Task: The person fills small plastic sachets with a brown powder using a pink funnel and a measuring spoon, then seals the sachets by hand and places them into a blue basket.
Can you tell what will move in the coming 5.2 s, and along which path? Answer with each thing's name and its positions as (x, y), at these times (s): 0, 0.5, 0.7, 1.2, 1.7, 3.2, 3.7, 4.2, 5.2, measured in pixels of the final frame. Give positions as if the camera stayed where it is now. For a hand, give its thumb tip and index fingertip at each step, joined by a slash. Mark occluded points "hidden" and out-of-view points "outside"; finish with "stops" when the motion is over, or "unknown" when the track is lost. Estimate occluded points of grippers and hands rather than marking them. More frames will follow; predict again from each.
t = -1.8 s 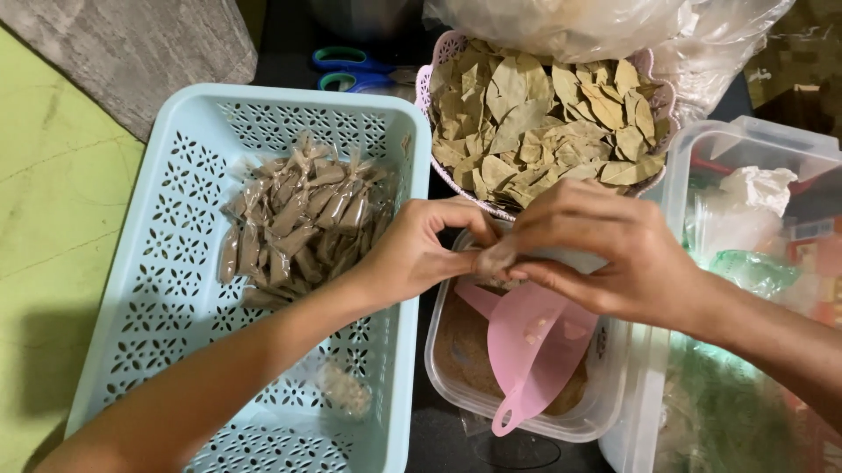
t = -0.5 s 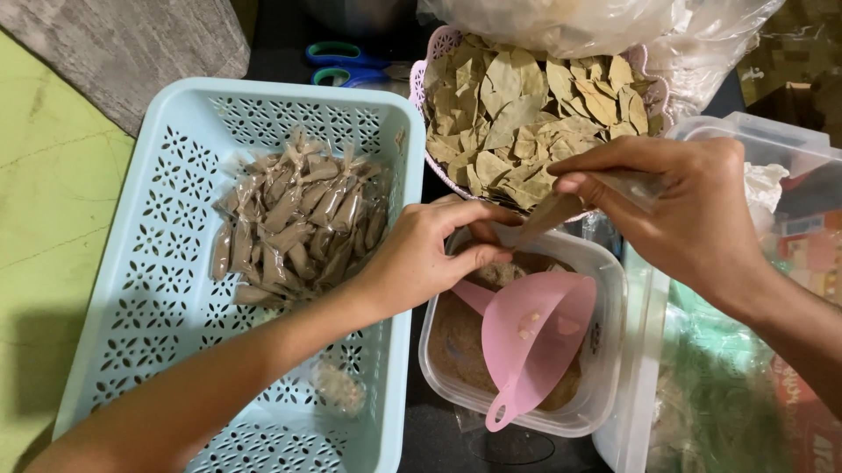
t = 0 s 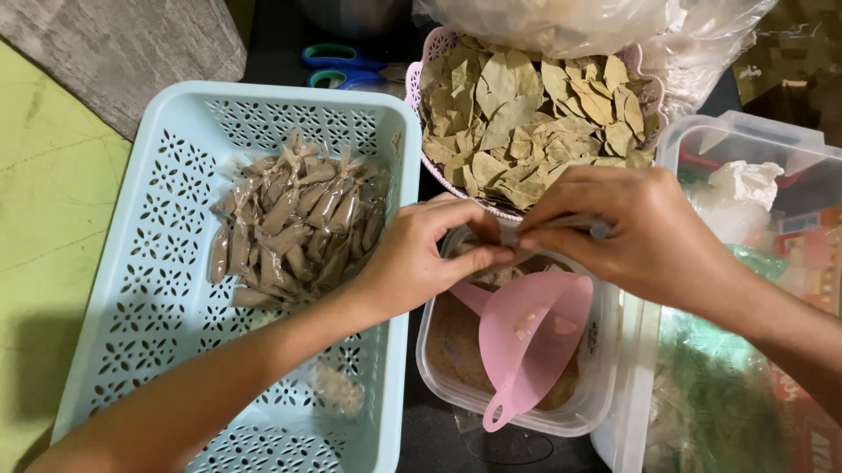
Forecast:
small plastic sachet of brown powder: (513, 246) (505, 253) (507, 230) (512, 245) (508, 254) (511, 229) (506, 224) (502, 225) (516, 258)
left hand: (507, 263)/(503, 244) (486, 222)/(494, 222) (487, 223)/(491, 219) (494, 266)/(469, 261) (509, 280)/(500, 258) (487, 238)/(500, 244) (488, 239)/(498, 230) (488, 235)/(503, 224) (482, 230)/(495, 202)
right hand: (526, 243)/(524, 229) (531, 241)/(523, 238) (537, 213)/(527, 210) (539, 231)/(532, 216) (522, 251)/(513, 236) (551, 205)/(555, 209) (519, 245)/(504, 175) (515, 234)/(515, 196) (534, 207)/(527, 220)

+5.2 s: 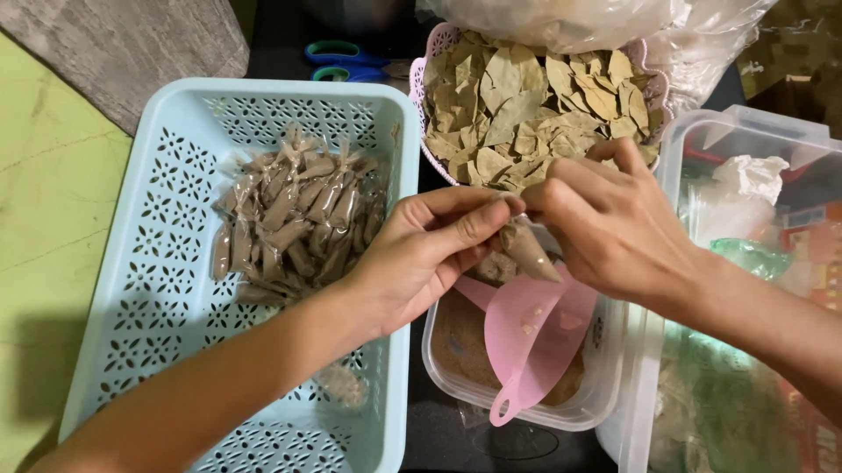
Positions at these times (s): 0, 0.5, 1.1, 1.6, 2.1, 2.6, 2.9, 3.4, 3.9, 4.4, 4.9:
small plastic sachet of brown powder: (529, 251) (530, 234) (515, 241) (522, 271) (517, 276) (512, 290) (511, 287) (511, 293) (516, 279) (503, 288) (501, 277)
left hand: (495, 222)/(508, 195) (488, 219)/(492, 199) (506, 236)/(509, 214) (515, 254)/(516, 229) (514, 257)/(512, 238) (520, 271)/(514, 253) (521, 268)/(516, 254) (519, 278)/(517, 262) (515, 258)/(514, 239) (516, 261)/(515, 240) (509, 255)/(512, 232)
right hand: (546, 200)/(540, 213) (551, 246)/(545, 266) (526, 226)/(531, 229) (551, 178)/(526, 189) (519, 247)/(513, 220) (520, 247)/(516, 228) (528, 252)/(527, 238) (527, 244)/(519, 238) (521, 254)/(520, 232) (525, 260)/(517, 245) (519, 255)/(521, 231)

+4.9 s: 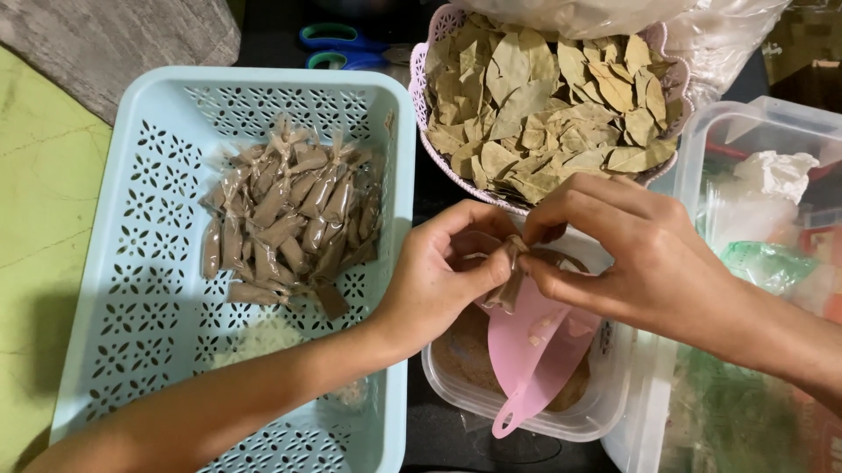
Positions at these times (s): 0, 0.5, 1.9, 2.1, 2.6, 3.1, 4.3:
small plastic sachet of brown powder: (505, 282) (512, 279) (520, 278) (521, 281) (526, 272) (525, 282) (552, 261)
left hand: (514, 259)/(517, 234) (521, 259)/(521, 229) (528, 267)/(536, 253) (531, 268)/(532, 257) (532, 267)/(536, 252) (524, 271)/(530, 258) (532, 272)/(554, 238)
right hand: (525, 259)/(528, 234) (527, 241)/(529, 216) (546, 260)/(538, 247) (573, 210)/(566, 207) (542, 262)/(535, 242) (551, 228)/(542, 214) (559, 230)/(560, 227)

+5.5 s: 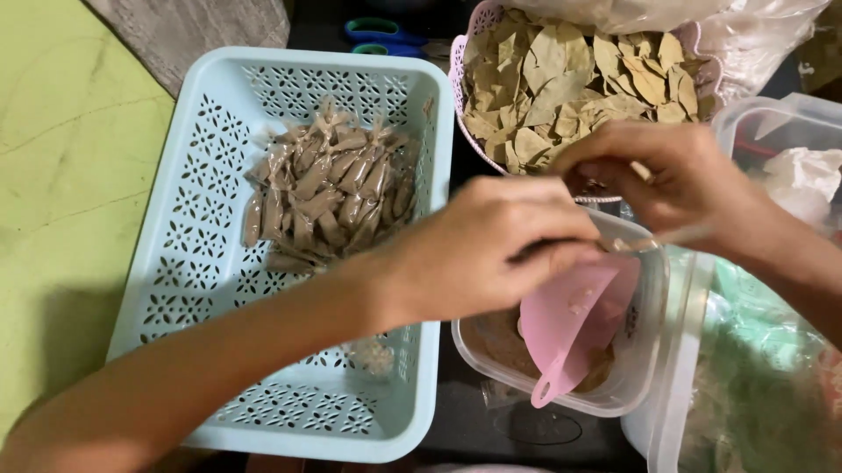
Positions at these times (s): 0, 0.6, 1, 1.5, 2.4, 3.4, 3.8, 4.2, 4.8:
empty clear plastic sachet: hidden hidden hidden hidden hidden (544, 214) (535, 265) (534, 285) (549, 259)
left hand: (585, 263)/(600, 253) (307, 167)/(321, 167) (421, 169)/(392, 121) (479, 244)/(442, 200) (354, 325)/(344, 305) (519, 235)/(526, 218) (558, 290)/(543, 266) (554, 316)/(546, 286) (544, 261)/(551, 260)
right hand: (600, 165)/(561, 170) (570, 219)/(546, 204) (567, 220)/(542, 209) (562, 224)/(533, 215) (564, 222)/(542, 217) (577, 216)/(545, 191) (559, 256)/(551, 251) (549, 287)/(560, 281) (561, 249)/(554, 243)

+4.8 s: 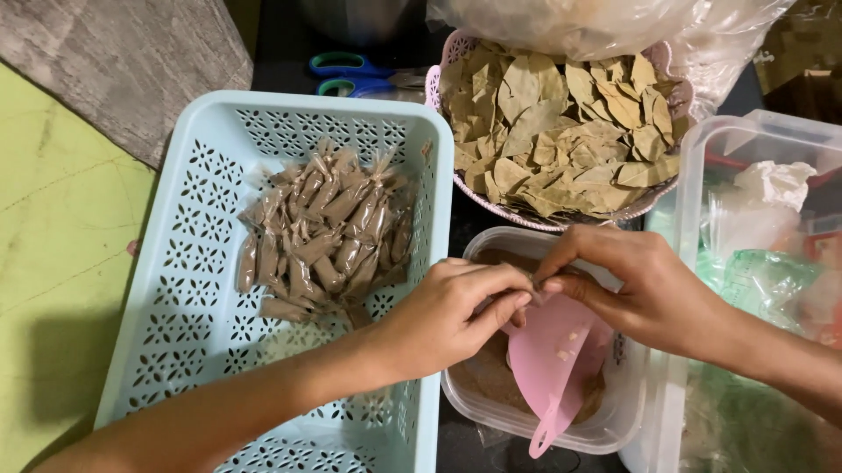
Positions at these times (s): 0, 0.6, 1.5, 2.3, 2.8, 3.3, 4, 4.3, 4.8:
empty clear plastic sachet: (534, 298) (532, 312) (526, 325) (528, 307) (526, 293) (526, 296) (528, 315) stops
pink plastic funnel: (554, 356) (554, 356) (554, 356) (554, 356) (554, 356) (554, 356) (554, 356) (573, 325) (614, 245)
left hand: (530, 302)/(537, 300) (544, 335)/(529, 317) (536, 324)/(538, 314) (535, 313)/(538, 292) (526, 315)/(531, 296) (529, 321)/(528, 301) (527, 329)/(527, 309) (523, 331)/(527, 310) (527, 330)/(523, 316)
right hand: (546, 288)/(539, 281) (537, 305)/(566, 306) (542, 315)/(562, 313) (548, 294)/(539, 279) (578, 280)/(551, 269) (553, 312)/(544, 289) (631, 369)/(564, 282) (606, 265)/(574, 251) (652, 172)/(631, 161)

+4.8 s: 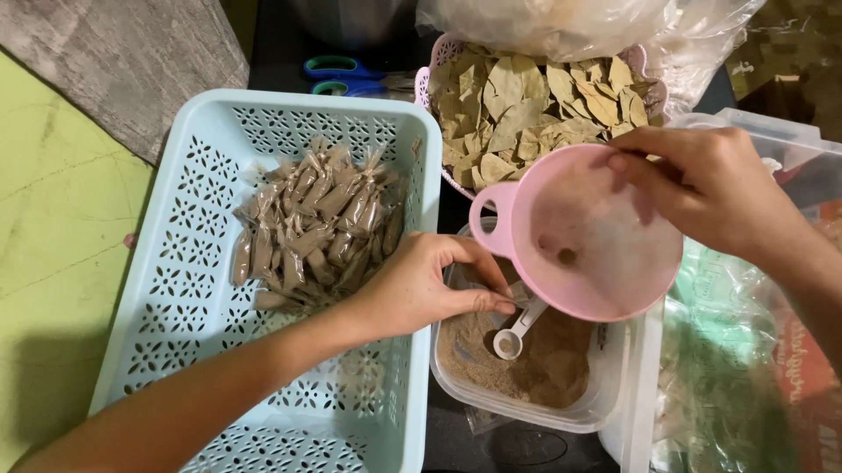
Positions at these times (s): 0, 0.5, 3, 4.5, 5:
empty clear plastic sachet: (516, 298) (517, 297) (508, 281) (507, 280) (500, 273)
pink plastic funnel: (592, 234) (577, 212) hidden hidden (642, 191)
left hand: (510, 312)/(506, 299) (511, 310)/(508, 297) (510, 297)/(507, 279) (514, 294)/(510, 277) (511, 291)/(514, 268)

